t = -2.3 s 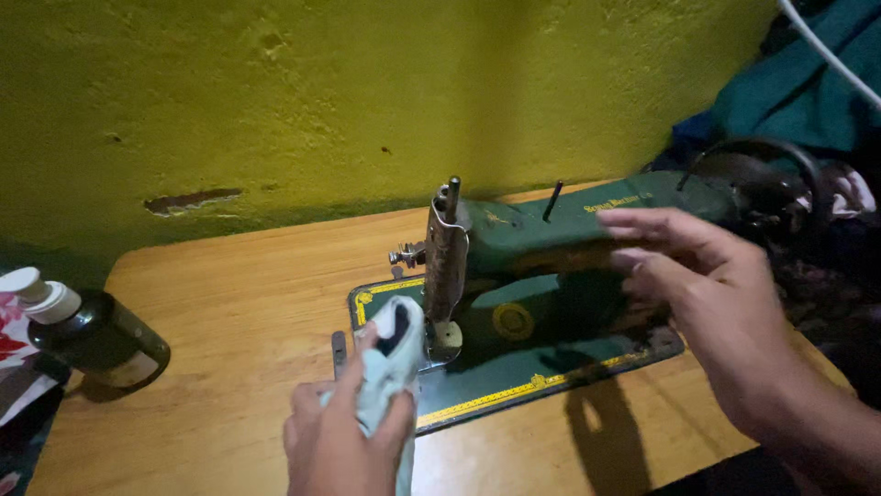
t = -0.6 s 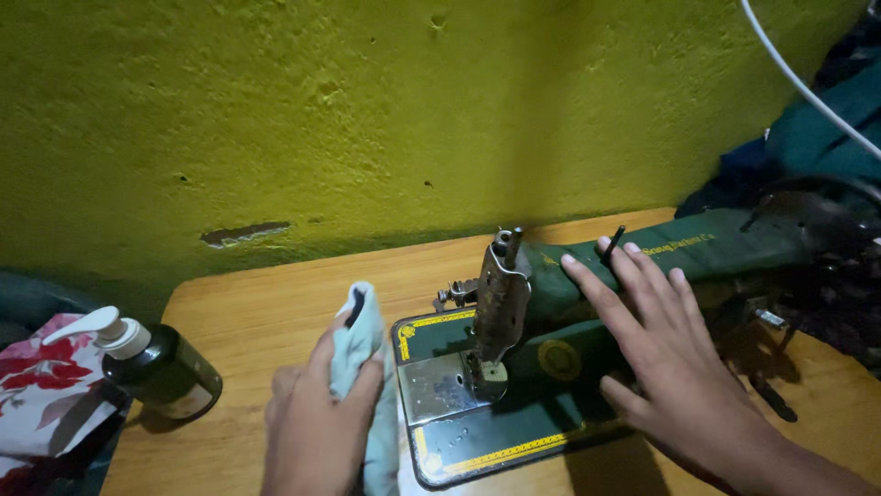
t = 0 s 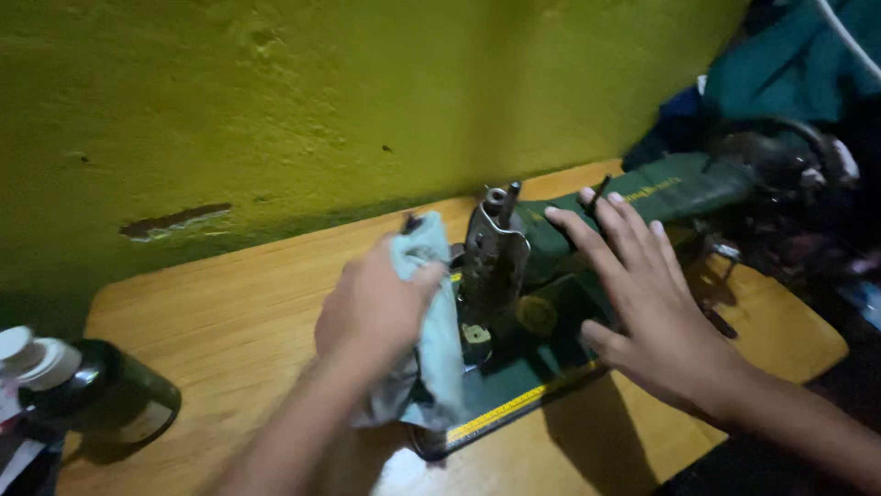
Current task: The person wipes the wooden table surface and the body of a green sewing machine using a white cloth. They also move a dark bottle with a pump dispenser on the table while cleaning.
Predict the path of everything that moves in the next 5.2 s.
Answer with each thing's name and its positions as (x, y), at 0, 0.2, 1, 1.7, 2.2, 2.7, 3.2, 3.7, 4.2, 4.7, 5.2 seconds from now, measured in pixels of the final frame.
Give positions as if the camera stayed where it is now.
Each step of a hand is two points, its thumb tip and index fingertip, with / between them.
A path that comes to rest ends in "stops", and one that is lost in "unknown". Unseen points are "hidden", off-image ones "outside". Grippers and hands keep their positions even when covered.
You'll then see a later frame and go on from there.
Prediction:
pale blue-white cloth: (420, 324) (377, 321) (378, 238) (394, 288) (377, 352) (450, 375) (503, 405) (581, 410) (443, 263) (440, 285) (478, 302)
left hand: (433, 275)/(406, 258) (404, 254)/(400, 266) (379, 251)/(418, 220) (400, 280)/(431, 244) (382, 331)/(401, 294) (442, 290)/(455, 306) (464, 317)/(486, 331) (515, 304)/(547, 318) (478, 334)/(451, 231) (466, 364)/(469, 245) (504, 378)/(488, 261)

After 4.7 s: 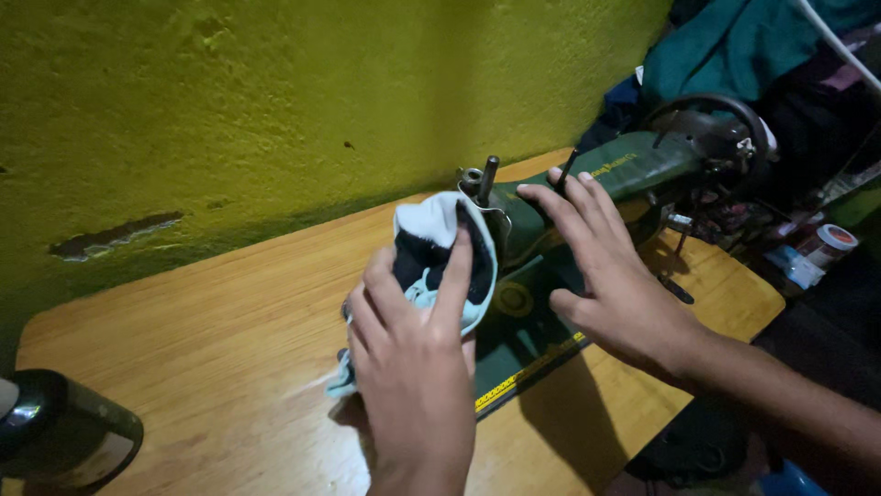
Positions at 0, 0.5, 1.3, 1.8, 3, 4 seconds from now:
pale blue-white cloth: (434, 269) (476, 280) (473, 298) (442, 353) (495, 409) (572, 405)
left hand: (464, 345)/(461, 226) (505, 352)/(485, 239) (494, 370)/(486, 253) (472, 396)/(453, 288) (474, 335)/(480, 338) (521, 332)/(532, 332)
right hand: (559, 301)/(530, 189) (561, 300)/(530, 193) (569, 305)/(530, 190) (569, 304)/(532, 196) (566, 300)/(528, 193) (666, 350)/(565, 376)

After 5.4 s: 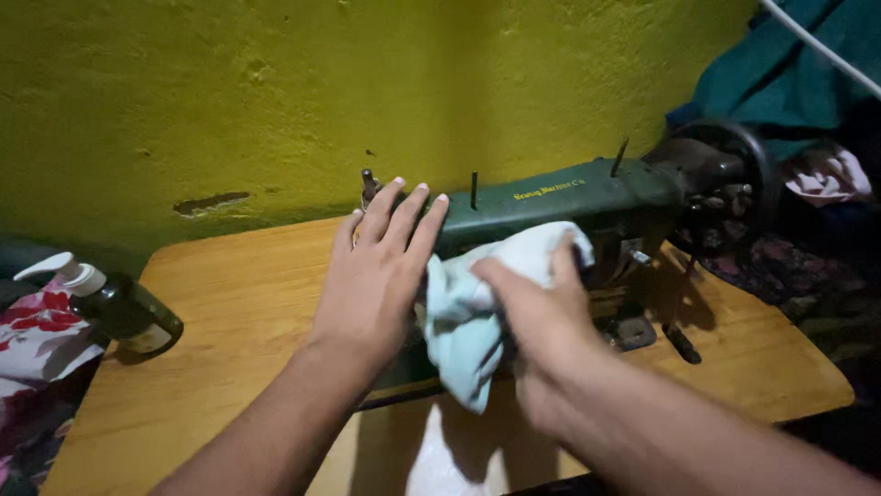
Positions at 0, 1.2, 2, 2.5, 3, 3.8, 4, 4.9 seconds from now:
pale blue-white cloth: (489, 296) (462, 356) (524, 328) (485, 349) (752, 258) (765, 338) (656, 330) (608, 332)
left hand: (408, 272)/(436, 197) (396, 259)/(414, 202) (394, 260)/(418, 200) (386, 275)/(418, 200) (548, 301)/(577, 197) (537, 278)/(573, 190) (540, 278)/(571, 189) (543, 263)/(569, 189)
right hand: (472, 261)/(534, 235) (476, 338)/(478, 282) (538, 311)/(551, 260) (502, 339)/(505, 266) (755, 281)/(810, 199) (777, 324)/(742, 264) (669, 330)/(652, 261) (634, 300)/(593, 294)

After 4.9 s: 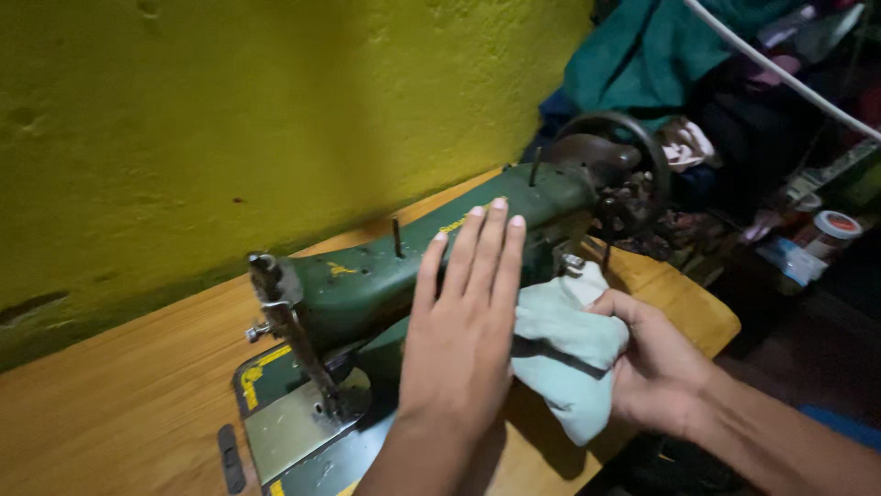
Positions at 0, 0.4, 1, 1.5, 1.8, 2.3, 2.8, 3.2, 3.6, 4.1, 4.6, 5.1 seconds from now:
pale blue-white cloth: (569, 344) (655, 362) (570, 363) (605, 362) (608, 328) (593, 392) (592, 412) (582, 360) (565, 343) outside (543, 313) (583, 309)
left hand: (498, 301)/(509, 216) (498, 298)/(515, 212) (501, 304)/(511, 221) (498, 303)/(508, 222) (500, 309)/(514, 226) (499, 306)/(510, 225) (493, 308)/(508, 228) (497, 304)/(508, 228) (436, 370)/(459, 265) (305, 333)/(250, 266) (308, 333)/(273, 265) (309, 334)/(275, 268)
right hand: (586, 307)/(542, 307) (671, 333)/(627, 348) (578, 320)/(528, 321) (629, 322)/(591, 328) (633, 289)/(603, 295) (610, 346)/(566, 347) (605, 352)/(553, 371) (600, 312)/(552, 326) (585, 282)/(545, 281) (347, 441)/(327, 396) (565, 261)/(537, 247) (576, 260)/(571, 227)

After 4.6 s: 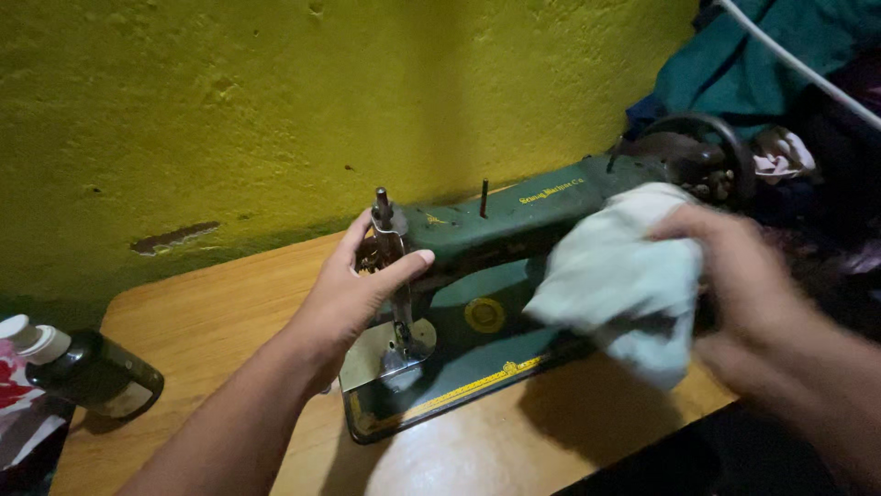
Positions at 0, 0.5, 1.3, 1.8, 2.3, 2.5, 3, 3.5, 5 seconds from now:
pale blue-white cloth: (622, 278) (662, 271) (631, 253) (568, 320) (565, 244) (584, 239) (642, 238) (580, 252) (348, 319)
left hand: (427, 258)/(398, 212) (426, 261)/(398, 215) (402, 271)/(391, 217) (401, 271)/(379, 211) (408, 271)/(381, 212) (408, 268)/(379, 210) (411, 274)/(378, 217) (403, 273)/(374, 214) (313, 219)/(303, 209)
right hand: (650, 229)/(622, 224) (662, 225)/(660, 200) (629, 239)/(626, 182) (578, 270)/(545, 234) (520, 218)/(527, 222) (535, 231)/(546, 238) (609, 207)/(600, 216) (510, 255)/(514, 230) (527, 361)/(494, 335)

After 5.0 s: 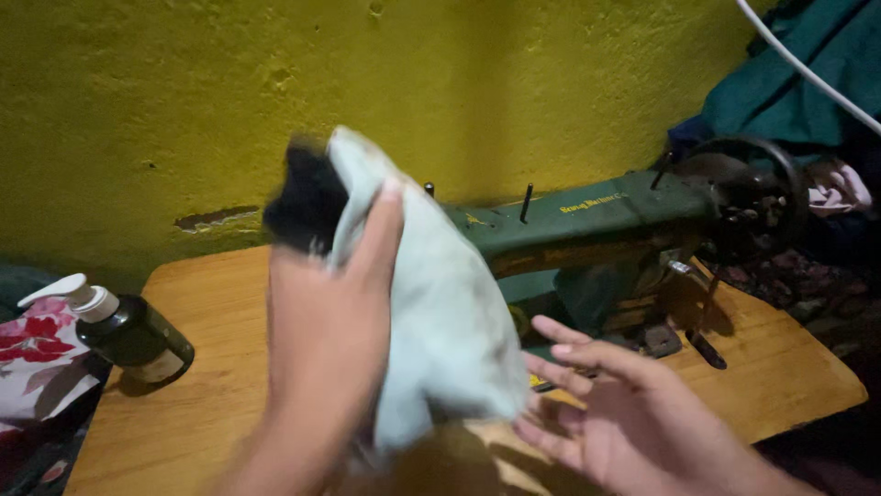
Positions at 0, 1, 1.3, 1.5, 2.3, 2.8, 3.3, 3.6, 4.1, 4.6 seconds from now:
pale blue-white cloth: (413, 289) (411, 273) (514, 270) (426, 226) (546, 392) (557, 395) (662, 416) (755, 279) (706, 211) (742, 201)
left hand: (398, 187)/(376, 183) (556, 261)/(540, 229) (525, 181)/(519, 152) (536, 214)/(531, 181) (459, 327)/(445, 291) (454, 331)/(499, 325) (535, 340)/(538, 349) (562, 276)/(529, 243) (549, 271)/(535, 176) (555, 272)/(541, 185)
right hand: (571, 354)/(534, 329) (619, 382)/(593, 353) (628, 386)/(600, 357) (630, 396)/(597, 372) (591, 358)/(502, 409) (636, 341)/(562, 342) (709, 375)/(640, 352) (756, 247)/(720, 244) (661, 270)/(691, 194) (727, 239)/(729, 180)

